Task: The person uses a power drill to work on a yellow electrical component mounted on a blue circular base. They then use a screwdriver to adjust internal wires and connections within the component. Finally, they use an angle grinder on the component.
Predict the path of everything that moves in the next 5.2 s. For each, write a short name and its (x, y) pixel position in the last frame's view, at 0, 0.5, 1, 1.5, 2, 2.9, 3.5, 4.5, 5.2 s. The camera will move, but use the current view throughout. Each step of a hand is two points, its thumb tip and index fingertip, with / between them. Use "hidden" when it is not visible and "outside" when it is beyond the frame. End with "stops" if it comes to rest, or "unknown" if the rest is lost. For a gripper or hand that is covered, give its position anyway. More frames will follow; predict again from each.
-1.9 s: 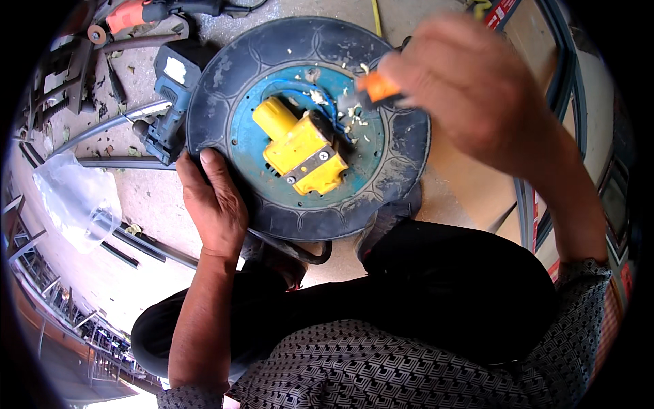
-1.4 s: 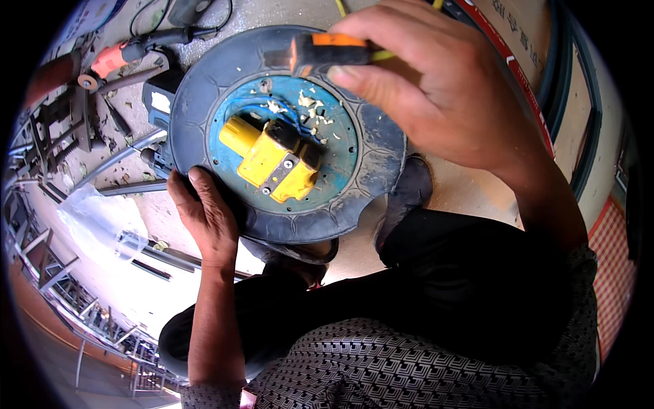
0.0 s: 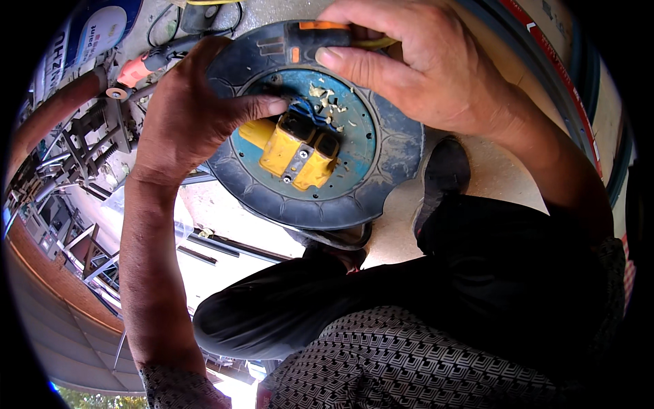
left hand: (281, 107)/(242, 49) (285, 111)/(251, 34) (292, 94)/(254, 34) (295, 96)/(258, 27) (301, 97)/(265, 34) (198, 161)/(216, 145) (205, 165)/(227, 151) (208, 162)/(232, 150) (208, 161)/(234, 147)

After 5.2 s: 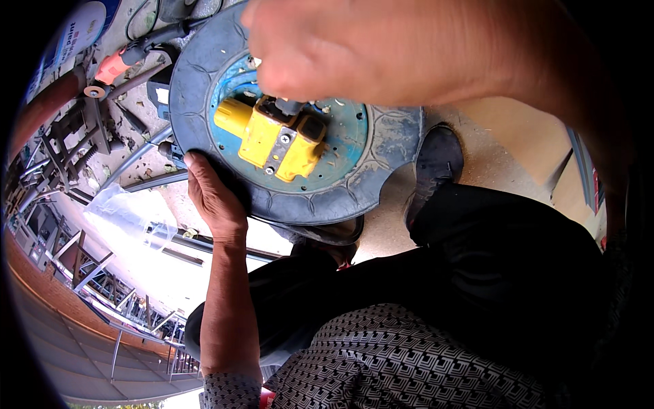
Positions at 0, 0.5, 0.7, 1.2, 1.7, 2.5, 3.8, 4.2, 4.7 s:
black and orange plug with yellow cord: hidden hidden hidden (281, 64) (264, 73) (273, 58) (243, 77) (252, 88) (301, 85)

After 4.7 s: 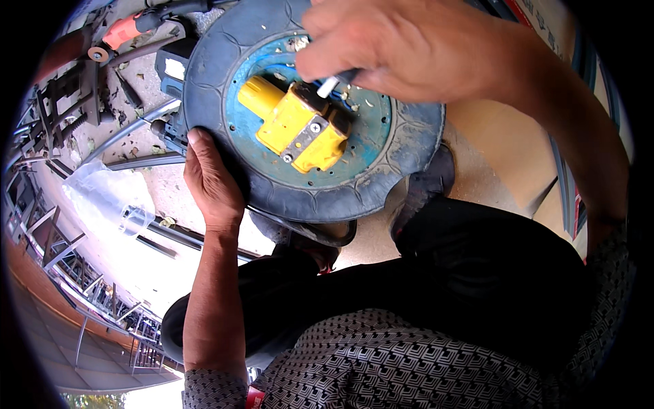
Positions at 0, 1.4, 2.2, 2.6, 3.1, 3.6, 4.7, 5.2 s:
black and orange plug with yellow cord: (344, 77) (345, 103) hidden hidden (374, 63) (355, 37) (337, 76) (330, 83)
right hand: (359, 65)/(371, 58) (348, 96)/(361, 87) (372, 98)/(364, 91) (374, 88)/(344, 80) (380, 103)/(361, 94) (366, 51)/(333, 40) (367, 66)/(391, 58) (376, 59)/(371, 48)

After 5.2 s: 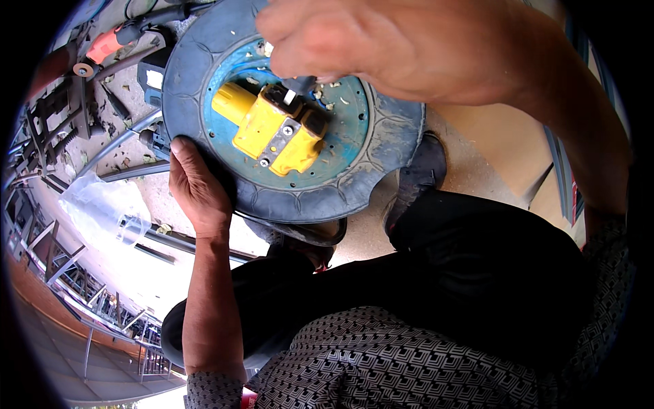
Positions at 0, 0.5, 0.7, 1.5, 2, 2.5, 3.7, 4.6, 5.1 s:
black and orange plug with yellow cord: (299, 84) (295, 102) (294, 100) (296, 98) (311, 89) (305, 91) (322, 93) stops
round blue cable reel with yellow socket: (289, 115) (291, 115) (292, 114) (282, 113) (269, 112) (274, 112) (278, 117) stops
left hand: (176, 142)/(198, 127) (177, 142)/(200, 132) (177, 142)/(200, 129) (182, 141)/(206, 131) (182, 138)/(211, 136) (195, 139)/(218, 140) (121, 69)/(143, 76) (169, 8)/(165, 29) (130, 19)/(129, 27)
right hand: (347, 54)/(341, 44) (339, 60)/(338, 47) (335, 62)/(334, 49) (321, 80)/(320, 64) (343, 74)/(323, 62) (323, 78)/(340, 73) (347, 77)/(323, 74) (341, 79)/(325, 76) (340, 76)/(328, 73)

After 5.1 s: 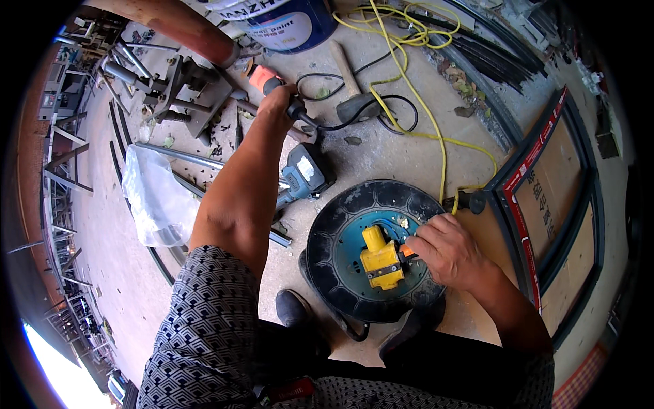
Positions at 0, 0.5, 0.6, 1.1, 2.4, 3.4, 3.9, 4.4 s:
black and orange plug with yellow cord: (408, 252) (409, 245) (407, 244) (418, 242) (412, 239) stops
orange and black angle grinder: (274, 88) (262, 106) (255, 111) (260, 116) (260, 120) stops
left hand: (298, 88)/(291, 92) (276, 117)/(273, 117) (266, 121)/(263, 124) (275, 128)/(277, 129) (269, 125)/(266, 130) stops
right hand: (422, 247)/(418, 243) (420, 247)/(417, 241) (417, 247)/(415, 240) (425, 249)/(424, 240) (420, 248)/(415, 233) (426, 238)/(422, 230) (425, 239)/(418, 223) (426, 239)/(412, 227)

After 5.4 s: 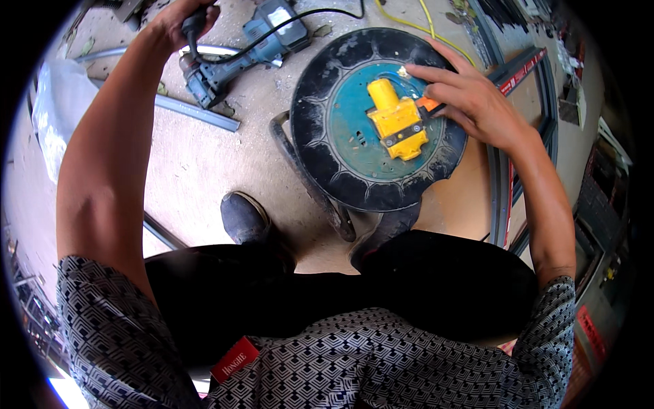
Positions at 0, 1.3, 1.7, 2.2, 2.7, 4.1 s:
black and orange plug with yellow cord: (430, 106) (447, 132) (445, 130) (447, 129) (443, 129) (425, 131)
orange and black angle grinder: (195, 15) outside outside outside outside outside
left hand: outside outside/(207, 10) outside/(204, 12) outside/(206, 13) (194, 2)/(204, 15) outside/(219, 9)
right hand: (446, 100)/(437, 91) (461, 139)/(460, 132) (455, 138)/(457, 131) (456, 134)/(460, 130) (453, 135)/(455, 124) (443, 134)/(435, 121)

